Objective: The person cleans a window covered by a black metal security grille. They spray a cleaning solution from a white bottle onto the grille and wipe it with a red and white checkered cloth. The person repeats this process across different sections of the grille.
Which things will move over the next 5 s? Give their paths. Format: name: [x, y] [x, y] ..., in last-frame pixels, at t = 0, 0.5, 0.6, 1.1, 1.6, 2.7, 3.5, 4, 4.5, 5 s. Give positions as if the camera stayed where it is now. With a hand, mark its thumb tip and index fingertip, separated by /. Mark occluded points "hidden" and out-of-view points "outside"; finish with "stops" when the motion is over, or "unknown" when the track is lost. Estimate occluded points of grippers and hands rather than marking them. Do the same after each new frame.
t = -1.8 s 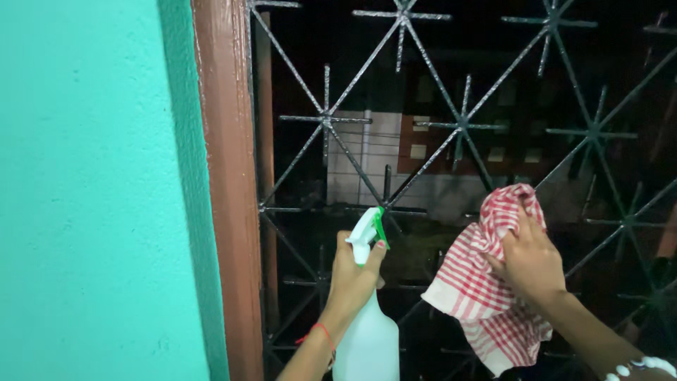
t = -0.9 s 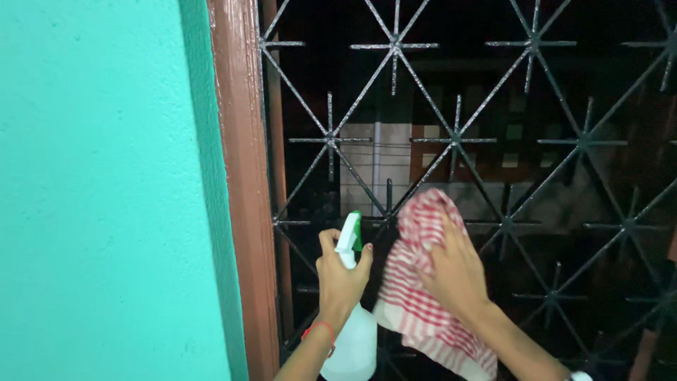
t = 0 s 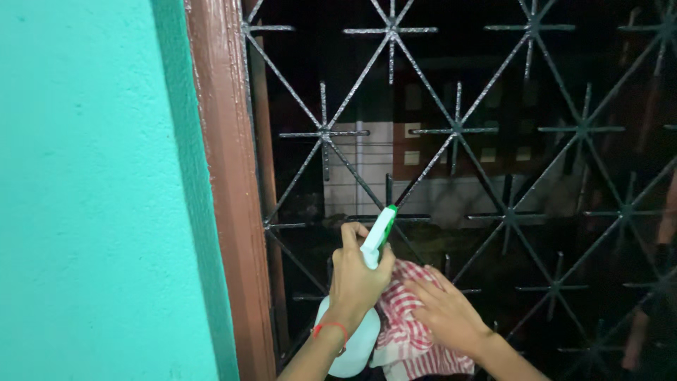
white spray bottle with green trigger: [358, 302] [373, 308] [374, 309] [353, 313] [365, 314] [360, 315] [362, 314] [358, 310] stops
red and white checkered cloth: [415, 323] [439, 323] [442, 324] [435, 317] [430, 315] [424, 267] [440, 248] [412, 284] [419, 301] [424, 295]
left hand: [388, 245]/[365, 230] [398, 256]/[393, 242] [394, 258]/[395, 241] [387, 257]/[373, 257] [396, 260]/[381, 262] [384, 266]/[372, 260] [386, 259]/[376, 254] [380, 257]/[371, 250] [386, 252]/[376, 249] [388, 268]/[377, 264]
right hand: [424, 323]/[421, 316] [458, 329]/[451, 312] [457, 329]/[449, 312] [445, 313]/[446, 277] [433, 308]/[437, 277] [401, 239]/[419, 215] [439, 208]/[452, 193] [410, 280]/[415, 266] [414, 312]/[420, 294] [418, 289]/[429, 273]

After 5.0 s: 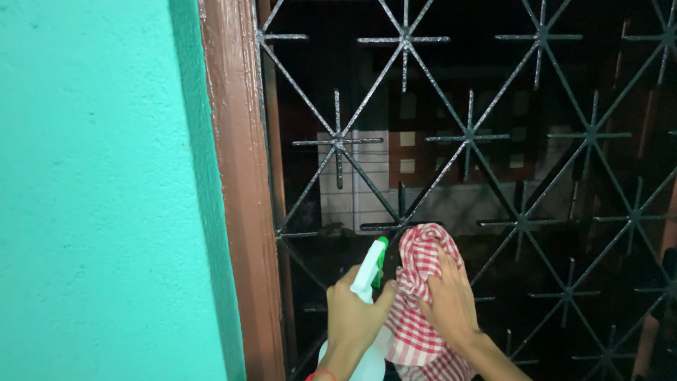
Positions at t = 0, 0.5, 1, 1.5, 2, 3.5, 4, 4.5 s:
white spray bottle with green trigger: [358, 326] [345, 330] [326, 332] [326, 306] [320, 294] [308, 301] stops
red and white checkered cloth: [425, 307] [415, 262] [412, 317] [432, 277] [430, 278] [402, 292] [401, 290] [395, 293]
left hand: [390, 281]/[378, 277] [352, 287]/[352, 276] [345, 286]/[346, 272] [342, 252]/[336, 242] [329, 231]/[324, 226] [339, 256]/[319, 252] [337, 254]/[317, 253] [333, 255]/[315, 255]
right hand: [419, 302]/[430, 285] [389, 242]/[406, 227] [414, 325]/[420, 310] [416, 250]/[430, 222] [418, 256]/[431, 229] [384, 244]/[375, 234] [397, 250]/[391, 244] [393, 253]/[383, 241]

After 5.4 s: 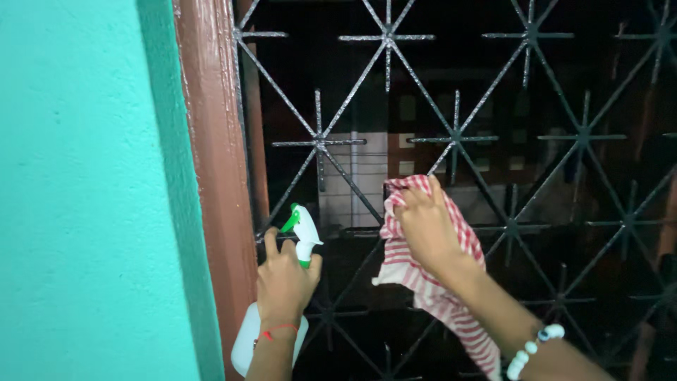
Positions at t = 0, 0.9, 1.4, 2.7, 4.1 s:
red and white checkered cloth: [432, 259] [399, 280] [388, 271] [368, 276] [419, 293]
right hand: [410, 218]/[400, 212] [392, 217]/[388, 199] [384, 203]/[391, 188] [371, 239]/[373, 220] [403, 245]/[412, 235]

